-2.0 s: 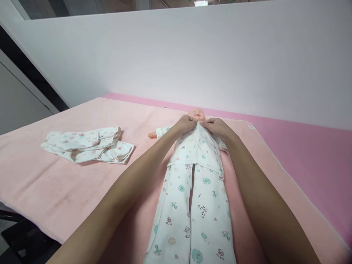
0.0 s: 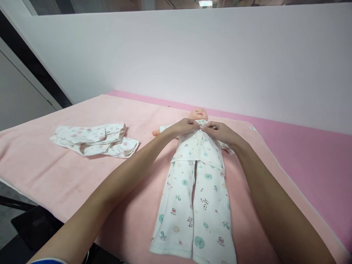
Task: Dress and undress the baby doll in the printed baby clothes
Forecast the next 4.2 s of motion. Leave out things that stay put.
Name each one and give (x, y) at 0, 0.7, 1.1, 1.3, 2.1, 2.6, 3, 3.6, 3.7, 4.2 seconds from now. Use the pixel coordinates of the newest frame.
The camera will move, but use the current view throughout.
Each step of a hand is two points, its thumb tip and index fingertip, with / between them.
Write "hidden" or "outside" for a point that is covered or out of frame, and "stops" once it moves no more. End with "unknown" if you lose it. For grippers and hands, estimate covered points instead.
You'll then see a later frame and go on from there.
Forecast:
green-print baby shirt: (198, 145) (198, 145) (198, 145) (198, 145) (199, 140) (200, 135) (200, 140) (197, 141) stops
left hand: (201, 127)/(197, 130) (202, 127)/(198, 129) (204, 127)/(194, 129) (203, 127)/(197, 129) (197, 157)/(191, 145) (172, 137)/(170, 143) (163, 143)/(160, 146) (200, 144)/(185, 140) (199, 146)/(184, 143) (190, 173)/(178, 160)
right hand: (200, 127)/(204, 132) (203, 127)/(206, 129) (205, 127)/(207, 130) (204, 128)/(205, 132) (204, 158)/(213, 156) (239, 152)/(245, 162) (246, 163)/(251, 168) (205, 145)/(215, 145) (206, 147)/(218, 149) (211, 184)/(218, 174)

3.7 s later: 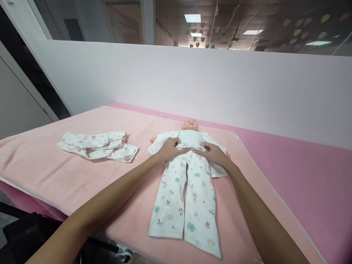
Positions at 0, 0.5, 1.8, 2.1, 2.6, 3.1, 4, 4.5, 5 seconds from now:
green-print baby pants: (186, 194) (186, 199) (186, 208) (187, 225) outside outside (117, 163) (72, 176) (72, 176)
left hand: (190, 150)/(178, 147) (183, 170)/(173, 161) (173, 223)/(166, 203) (164, 252)/(157, 231) unknown
right hand: (195, 150)/(205, 152) (199, 178)/(205, 172) (197, 225)/(208, 218) (207, 256)/(215, 253) unknown

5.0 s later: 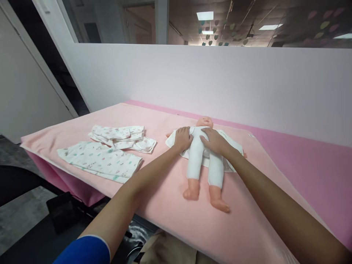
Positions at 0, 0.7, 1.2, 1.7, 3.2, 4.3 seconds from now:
baby doll: (205, 142) (205, 144) (211, 144) (217, 145) (204, 144) (205, 142)
green-print baby shirt: (205, 145) (207, 145) (200, 146) (200, 146) (225, 152) (239, 153)
left hand: (191, 135)/(191, 129) (187, 134)/(188, 128) (186, 131)/(185, 129) (183, 130)/(185, 134) (220, 143)/(222, 136) (207, 132)/(207, 128)
right hand: (202, 136)/(201, 131) (191, 136)/(192, 129) (203, 130)/(206, 126) (210, 128)/(213, 125) (230, 147)/(226, 139) (240, 136)/(241, 130)

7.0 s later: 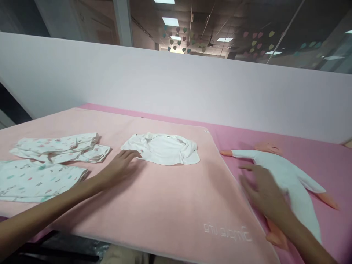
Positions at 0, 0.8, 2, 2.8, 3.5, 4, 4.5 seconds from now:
green-print baby shirt: (162, 149) (137, 191) (121, 234) (129, 179) (117, 214) (109, 183) outside
left hand: (135, 165)/(141, 158) (95, 192)/(105, 191) (121, 175)/(118, 176) (94, 150)/(138, 108) unknown
right hand: (245, 175)/(240, 164) (194, 200)/(192, 203) (156, 183)/(168, 182) (147, 158)/(163, 130) (102, 153)/(127, 105) unknown

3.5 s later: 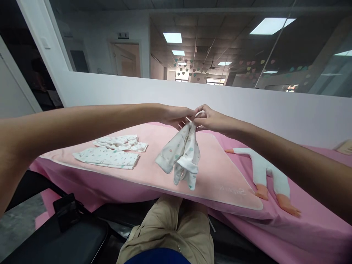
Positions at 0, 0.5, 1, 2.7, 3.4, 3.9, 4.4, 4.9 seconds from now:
green-print baby shirt: (183, 154) (177, 145) (102, 153) stops
pink-print baby shirt: (117, 140) (117, 140) (117, 140) (125, 132) (192, 151) (197, 152) (194, 151) (181, 169)
left hand: (197, 120)/(197, 129) (181, 119)/(186, 115) (81, 139)/(72, 141) (122, 118)/(119, 118) (213, 131)/(209, 110) (206, 132)/(200, 132) (183, 117)/(187, 120) (158, 133)/(157, 136)
right hand: (192, 124)/(194, 114) (197, 120)/(204, 108) (201, 144)/(205, 142) (180, 200)/(176, 200) (193, 131)/(194, 133) (210, 121)/(202, 125) (223, 127)/(214, 126) (226, 161)/(227, 160)

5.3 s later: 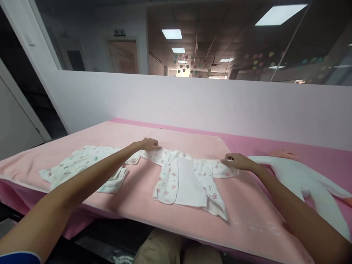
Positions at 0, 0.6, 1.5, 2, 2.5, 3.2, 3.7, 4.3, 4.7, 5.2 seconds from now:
pink-print baby shirt: (187, 178) (190, 167) (191, 168) (191, 165) (189, 166) stops
left hand: (164, 148)/(156, 149) (158, 140)/(155, 142) (203, 156)/(199, 157) unknown
right hand: (221, 160)/(229, 164) (229, 152)/(233, 154) (210, 184)/(217, 188) (214, 177)/(221, 179) (210, 184)/(215, 186) (222, 187)/(225, 193) (205, 177)/(211, 180) (202, 173)/(203, 177) (196, 186)/(201, 183) (195, 176)/(200, 182)

